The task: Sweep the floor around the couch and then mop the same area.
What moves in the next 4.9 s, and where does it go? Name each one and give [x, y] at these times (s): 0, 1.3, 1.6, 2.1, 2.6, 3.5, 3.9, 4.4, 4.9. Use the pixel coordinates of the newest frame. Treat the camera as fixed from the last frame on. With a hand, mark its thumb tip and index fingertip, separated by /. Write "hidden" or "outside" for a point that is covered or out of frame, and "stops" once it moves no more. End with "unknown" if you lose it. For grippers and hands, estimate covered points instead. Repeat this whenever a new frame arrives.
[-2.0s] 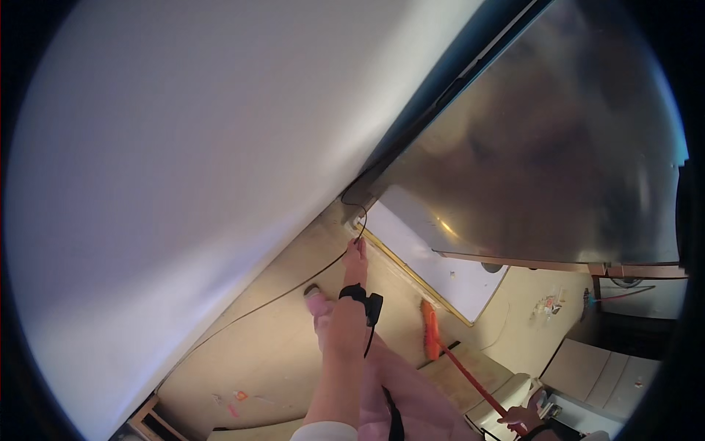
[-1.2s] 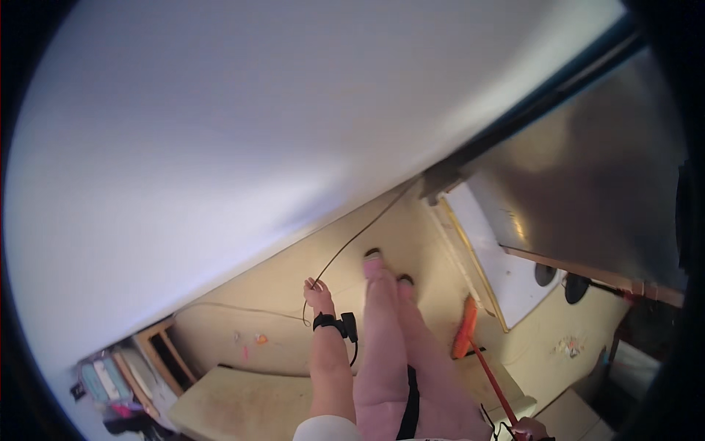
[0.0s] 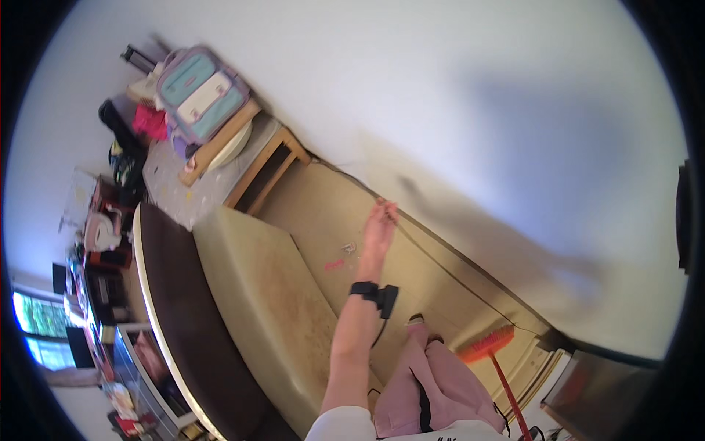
orange broom with red handle: [498, 369] [346, 241] [376, 279] [448, 346] [366, 278] [425, 356] [469, 385] [372, 316] [394, 352]
thin black cable: [388, 214] [434, 222] [424, 247] [442, 273] [442, 281] [455, 327] [474, 337] [467, 339] [466, 351]
pile of wrappers and scraps: [344, 259] [344, 259] [361, 276] [378, 297] [398, 323] [411, 338] [422, 357] [441, 389] [441, 389]
left hand: [380, 205]/[381, 200] [437, 225]/[440, 220] [426, 248]/[424, 239] [445, 272]/[441, 263] [442, 281]/[440, 270] [458, 327]/[453, 314] [474, 342]/[468, 328] [465, 339]/[466, 322] [462, 352]/[463, 334]
right hand: [513, 435]/[516, 436] [413, 302]/[417, 299] [454, 346]/[460, 341] [510, 406]/[517, 403] [434, 350]/[439, 343] [504, 413]/[510, 409] [528, 435]/[534, 431] [438, 367]/[438, 360] [491, 397]/[492, 394]

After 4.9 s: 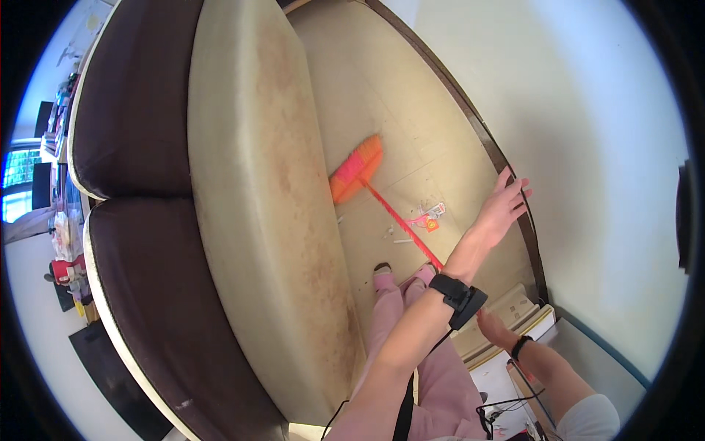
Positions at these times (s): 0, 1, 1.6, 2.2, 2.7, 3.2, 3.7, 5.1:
orange broom with red handle: [388, 207] [451, 136] [456, 248] [421, 162] [388, 181] [435, 249] [436, 202] [460, 173]
thin black cable: [520, 187] [562, 202] [542, 210] [547, 208] [553, 205] [546, 213] [554, 209] [550, 147]
left hand: [521, 180]/[518, 166] [544, 197]/[533, 184] [546, 211]/[536, 198] [551, 203]/[543, 191] [551, 206]/[544, 191] [547, 217]/[539, 203] [550, 211]/[543, 196] [553, 144]/[552, 140]
right hand: [482, 317]/[483, 314] [476, 259]/[478, 248] [495, 383]/[503, 380] [485, 301]/[486, 297] [451, 269]/[449, 267] [511, 363]/[515, 361] [496, 333]/[499, 333] [502, 341]/[506, 343]

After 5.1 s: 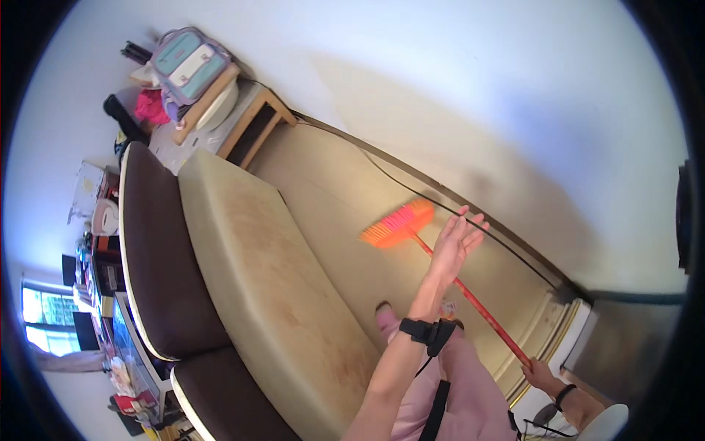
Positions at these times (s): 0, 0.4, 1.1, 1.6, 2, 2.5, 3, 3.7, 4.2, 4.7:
orange broom with red handle: [430, 251] [336, 191] [288, 165] [362, 202] [411, 226] [288, 153] [309, 171] [287, 172] [328, 149] [293, 164]
thin black cable: [463, 217] [349, 115] [351, 113] [374, 122] [374, 112] [321, 77] [316, 85] [314, 86] [317, 82] [329, 75]
left hand: [461, 216]/[465, 206] [341, 111]/[352, 108] [343, 112]/[361, 112] [367, 116]/[378, 121] [369, 107]/[378, 111] [315, 67]/[332, 69] [309, 79]/[327, 81] [305, 80]/[325, 83] [308, 76]/[326, 80] [323, 74]/[334, 76]
right hand: [525, 368]/[531, 367] [415, 255]/[424, 258] [318, 193]/[323, 194] [454, 263]/[461, 259] [509, 291]/[516, 289] [343, 176]/[347, 174] [386, 185]/[389, 185] [342, 161]/[345, 160] [402, 148]/[406, 144] [343, 168]/[350, 167]

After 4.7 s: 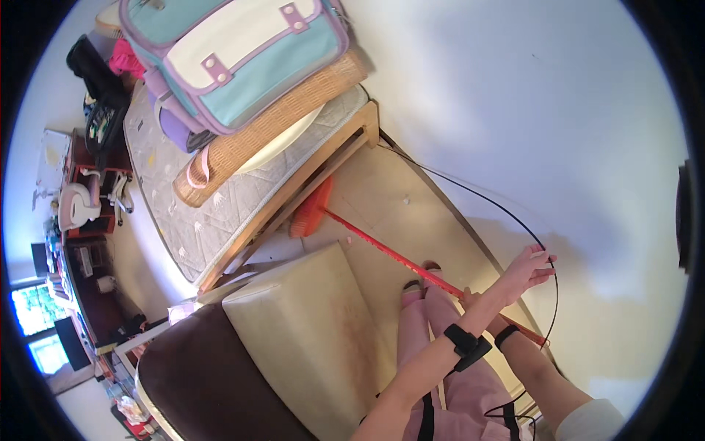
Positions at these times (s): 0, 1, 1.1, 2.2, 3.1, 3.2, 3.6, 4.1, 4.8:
orange broom with red handle: [380, 246] [360, 258] [359, 256] [363, 254] [426, 255] [429, 255] [471, 344] [478, 374] [448, 325]
thin black cable: [545, 251] [550, 229] [550, 229] [523, 241] [525, 265] [525, 266] [515, 274] [514, 330] [508, 333]
left hand: [545, 251]/[546, 249] [553, 221]/[559, 226] [554, 221]/[560, 226] [525, 233]/[530, 234] [523, 261]/[525, 251] [520, 261]/[523, 251] [516, 264]/[516, 250] [529, 321]/[521, 309] [522, 327]/[509, 311]
right hand: [462, 302]/[466, 298] [457, 286]/[461, 283] [457, 282]/[461, 279] [452, 288]/[455, 283] [484, 352]/[492, 352] [485, 357]/[493, 357] [483, 418]/[486, 420] outside [468, 354]/[468, 351]

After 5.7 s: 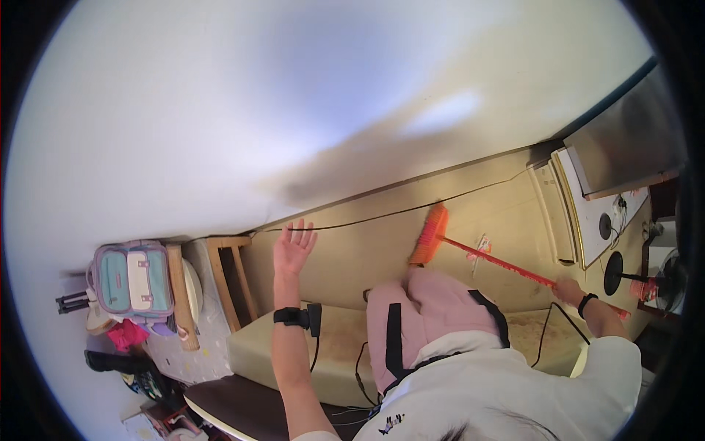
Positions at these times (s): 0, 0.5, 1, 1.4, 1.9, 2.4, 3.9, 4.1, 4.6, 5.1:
orange broom with red handle: [485, 257] [432, 247] [488, 250] [499, 249] [414, 258] [488, 241] [463, 323] [438, 312] [330, 312] [334, 310]
thin black cable: [300, 229] [302, 227] [306, 218] [323, 204] [319, 217] [324, 208] [372, 198] [374, 179] [388, 156] [390, 154]
pile of wrappers and scraps: [479, 250] [479, 250] [479, 250] [479, 250] [479, 250] [479, 250] [484, 276] [485, 271] [532, 269] [532, 269]
left hand: [285, 227]/[294, 225] [290, 220]/[299, 219] [292, 214]/[300, 212] [308, 204]/[316, 201] [304, 213]/[312, 211] [309, 208]/[317, 204] [369, 192]/[377, 192] [367, 176]/[375, 176] [391, 155]/[398, 155] [391, 149]/[398, 151]
right hand: [554, 287]/[561, 289] [500, 266]/[506, 268] [549, 288]/[551, 289] [576, 298]/[582, 298] [466, 254]/[468, 251] [556, 265]/[561, 263] [447, 387]/[444, 394] [395, 382]/[389, 389] [244, 330]/[236, 332] [248, 326]/[244, 327]

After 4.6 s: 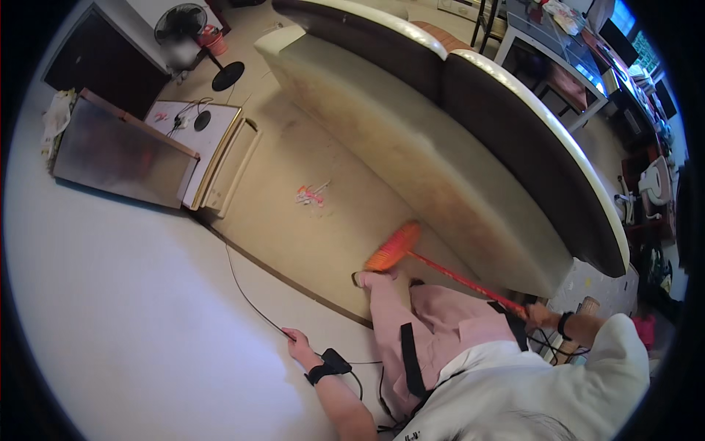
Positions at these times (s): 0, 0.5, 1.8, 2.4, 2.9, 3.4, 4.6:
orange broom with red handle: [443, 269] [443, 264] [374, 201] [337, 165] [374, 220] [385, 223] [296, 218]
right hand: [520, 315]/[528, 316] [516, 311]/[522, 310] [446, 241]/[460, 248] [377, 195]/[388, 205] [468, 266]/[478, 273] [453, 276]/[463, 283] [309, 168]/[310, 165]

